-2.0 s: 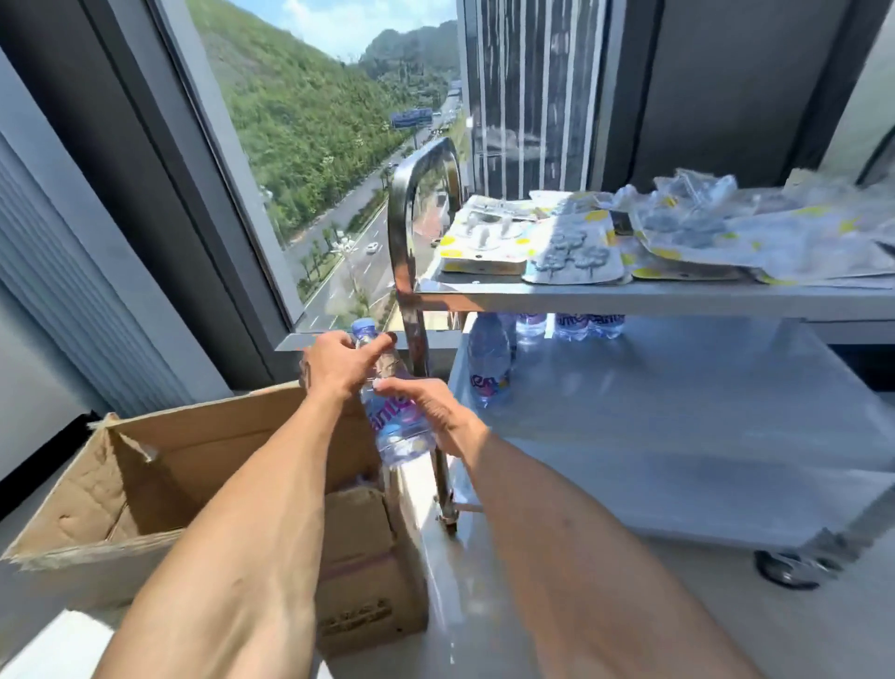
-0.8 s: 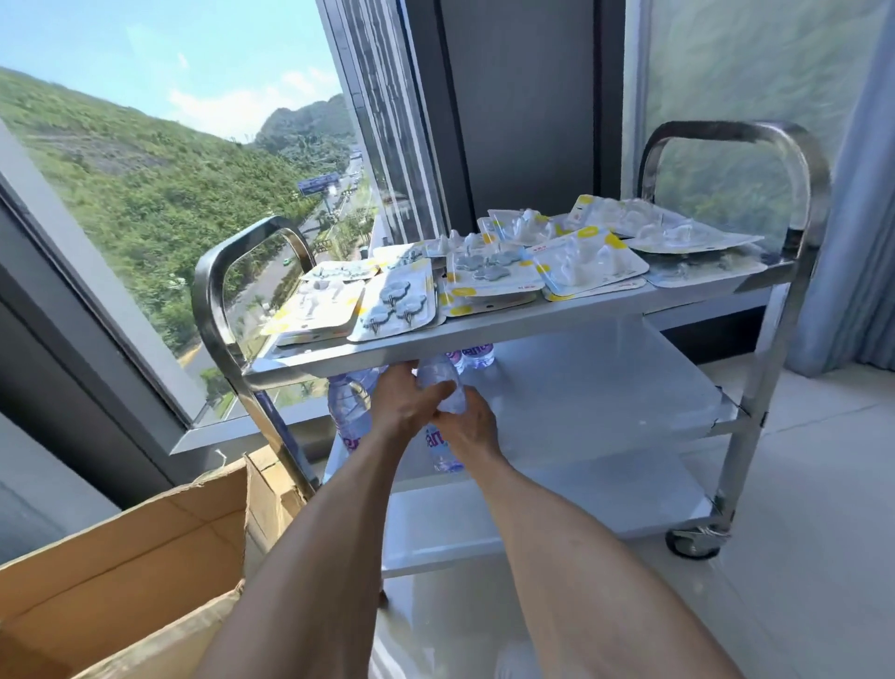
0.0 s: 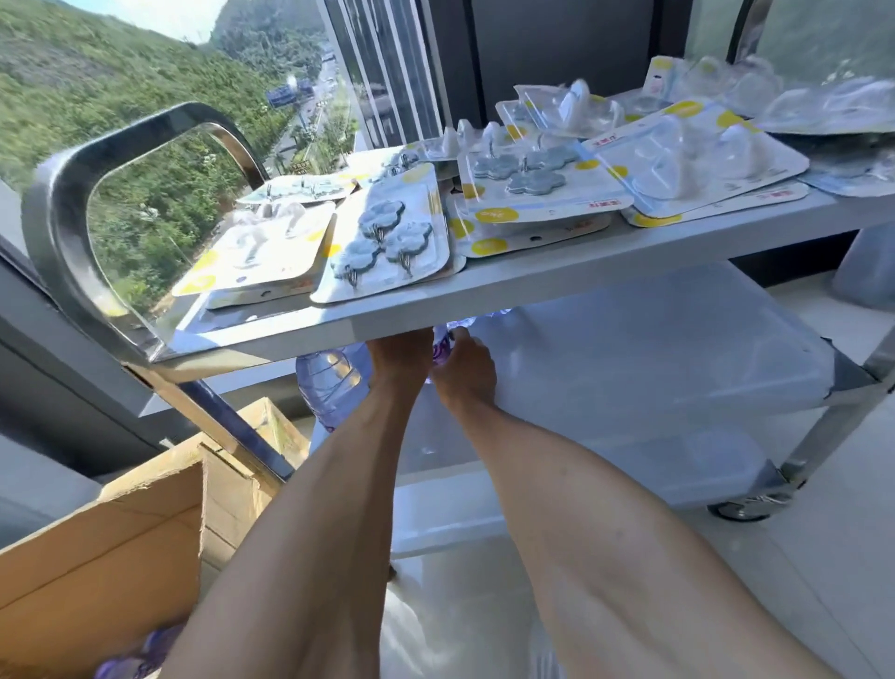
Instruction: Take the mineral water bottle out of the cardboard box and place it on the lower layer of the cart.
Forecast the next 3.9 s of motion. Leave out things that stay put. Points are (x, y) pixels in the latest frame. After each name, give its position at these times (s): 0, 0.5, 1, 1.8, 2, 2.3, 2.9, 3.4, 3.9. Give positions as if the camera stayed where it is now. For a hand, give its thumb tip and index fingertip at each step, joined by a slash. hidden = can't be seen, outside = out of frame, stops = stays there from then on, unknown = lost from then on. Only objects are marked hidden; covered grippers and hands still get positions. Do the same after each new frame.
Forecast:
clear water bottle with blue and pink label: (439, 346) hidden hidden (398, 339) stops
left hand: (425, 330)/(420, 329) (418, 321)/(410, 310) (421, 350)/(416, 327) (55, 561)/(49, 555) outside outside (160, 635)/(164, 637) (240, 678)/(242, 670) outside
right hand: (436, 356)/(450, 340) (432, 339)/(436, 335) (458, 394)/(466, 370) (81, 586)/(93, 570) (111, 642)/(125, 630) (184, 602)/(208, 583) (194, 590)/(241, 601) (274, 622)/(306, 606) (282, 604)/(314, 559)

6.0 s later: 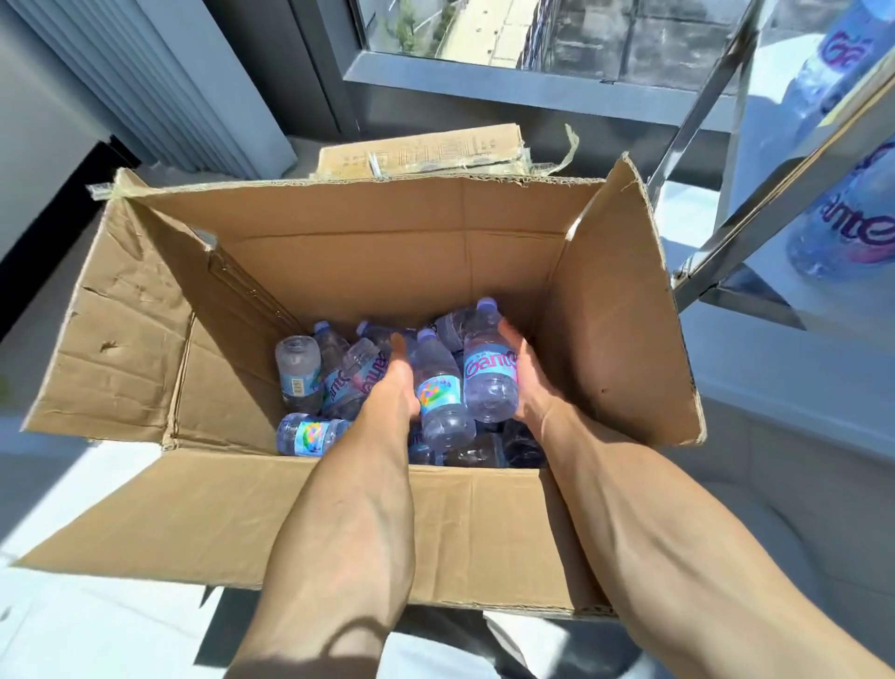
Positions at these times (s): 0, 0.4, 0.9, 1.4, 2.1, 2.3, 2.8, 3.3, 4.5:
clear water bottle with blue and pink label: (441, 395) (436, 393) (429, 375) (754, 544) hidden hidden outside outside outside
clear water bottle with blue and pink label: (489, 367) (485, 373) (495, 342) (657, 323) outside outside outside outside outside
left hand: (410, 330)/(445, 355) (448, 345)/(454, 364) (441, 291)/(453, 309) (529, 260)/(556, 288) outside outside outside outside outside
right hand: (495, 332)/(471, 362) (481, 335)/(462, 353) (477, 301)/(474, 313) (651, 242)/(604, 255) outside outside outside outside outside

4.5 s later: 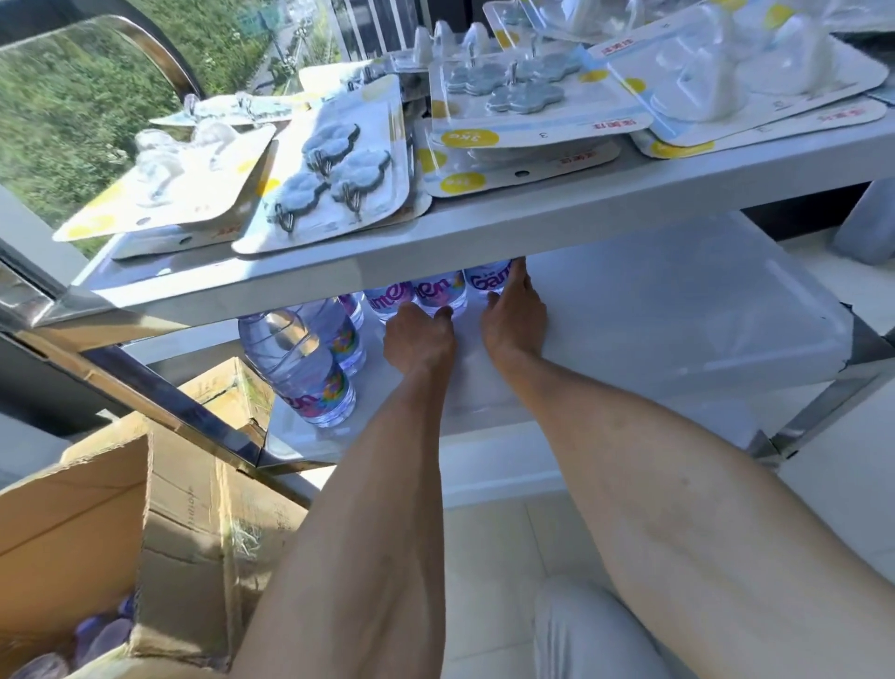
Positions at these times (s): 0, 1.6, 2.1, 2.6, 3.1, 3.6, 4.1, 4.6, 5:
clear water bottle with blue and pink label: hidden hidden hidden (141, 665) outside outside outside outside outside
clear water bottle with blue and pink label: hidden hidden (203, 564) (203, 564) (200, 573) (180, 589) (149, 604) outside (47, 558)
left hand: (440, 307)/(414, 316) outside (95, 587)/(103, 585) (125, 597)/(122, 594) (134, 658)/(128, 646) outside (142, 658)/outside outside/(7, 651) outside
right hand: (498, 297)/(524, 251) (42, 613)/(71, 605) unknown

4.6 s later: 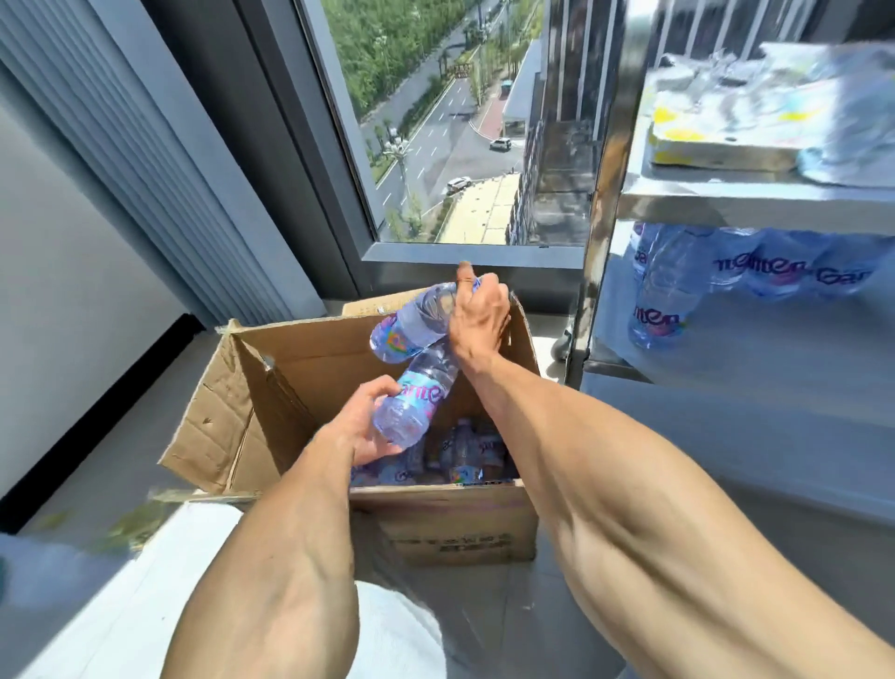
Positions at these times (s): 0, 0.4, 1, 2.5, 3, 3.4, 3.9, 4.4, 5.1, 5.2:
clear water bottle with blue and pink label: (417, 396) (419, 391) (580, 417) (818, 306) (804, 290) (797, 282) (755, 271) (742, 272) stops
clear water bottle with blue and pink label: (415, 325) (481, 358) (634, 462) (887, 317) outside (855, 290) (816, 285) (805, 282) (792, 280) (796, 280)
left hand: (404, 392)/(418, 408) (409, 354)/(439, 367) (596, 415)/(606, 429) (845, 311)/(795, 286) (811, 311)/(808, 274) (814, 306)/(789, 293) (756, 286)/(722, 280) (731, 294)/(708, 294) (729, 314)/(717, 304) (735, 318)/(721, 305)
right hand: (471, 260)/(470, 292) (590, 290)/(580, 330) (677, 384)/(676, 405) outside (863, 296)/outside (821, 313)/(856, 296) (796, 317)/(827, 298) (783, 312)/(817, 290) (776, 307)/(819, 280) (780, 316)/(824, 283)

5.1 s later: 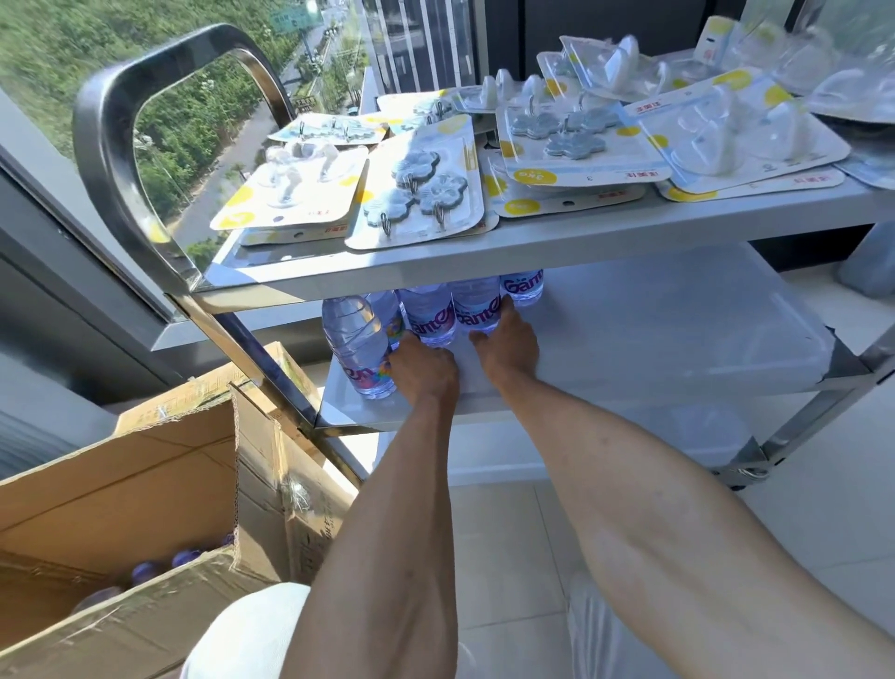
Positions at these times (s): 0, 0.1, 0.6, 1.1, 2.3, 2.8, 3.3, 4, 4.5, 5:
clear water bottle with blue and pink label: hidden hidden hidden hidden hidden hidden (163, 573) (186, 579) (223, 581) (162, 567)
clear water bottle with blue and pink label: hidden hidden hidden hidden hidden (292, 572) (292, 572) (288, 565) (292, 559) (224, 541)
left hand: (430, 352)/(425, 343) (435, 355)/(427, 344) (424, 415)/(421, 423) (207, 525)/(204, 508) outside (100, 643)/(99, 633) (188, 560)/(176, 568) (232, 571)/(186, 588) (237, 602)/(217, 594) (149, 536)/(189, 542)
right hand: (474, 332)/(504, 298) (477, 340)/(505, 301) (479, 400)/(508, 354) (344, 477)/(349, 460) (169, 616)/(185, 586) (180, 564)/(209, 540) (250, 524)/(268, 516) (276, 537)/(303, 523) (261, 569)/(300, 543) (198, 518)/(189, 541)

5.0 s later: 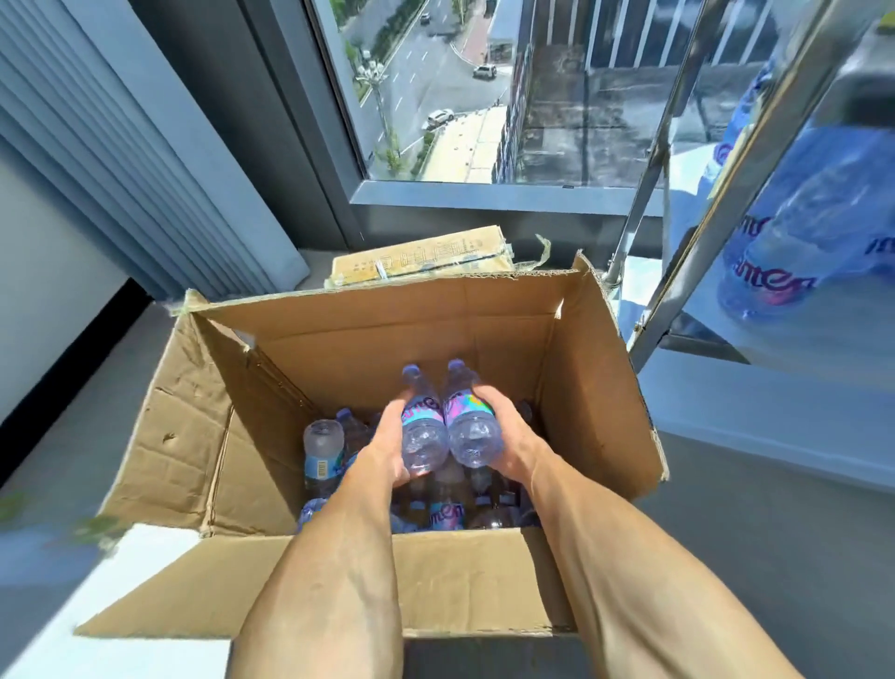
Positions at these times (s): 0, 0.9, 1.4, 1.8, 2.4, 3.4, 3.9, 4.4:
clear water bottle with blue and pink label: (422, 423) (476, 445) outside outside outside outside outside outside
clear water bottle with blue and pink label: (470, 417) (572, 432) outside outside outside outside outside outside
left hand: (414, 389)/(446, 408) (496, 414)/(508, 405) outside outside outside outside outside/(883, 292) outside
right hand: (468, 388)/(449, 407) (564, 424)/(514, 422) outside outside outside outside outside outside

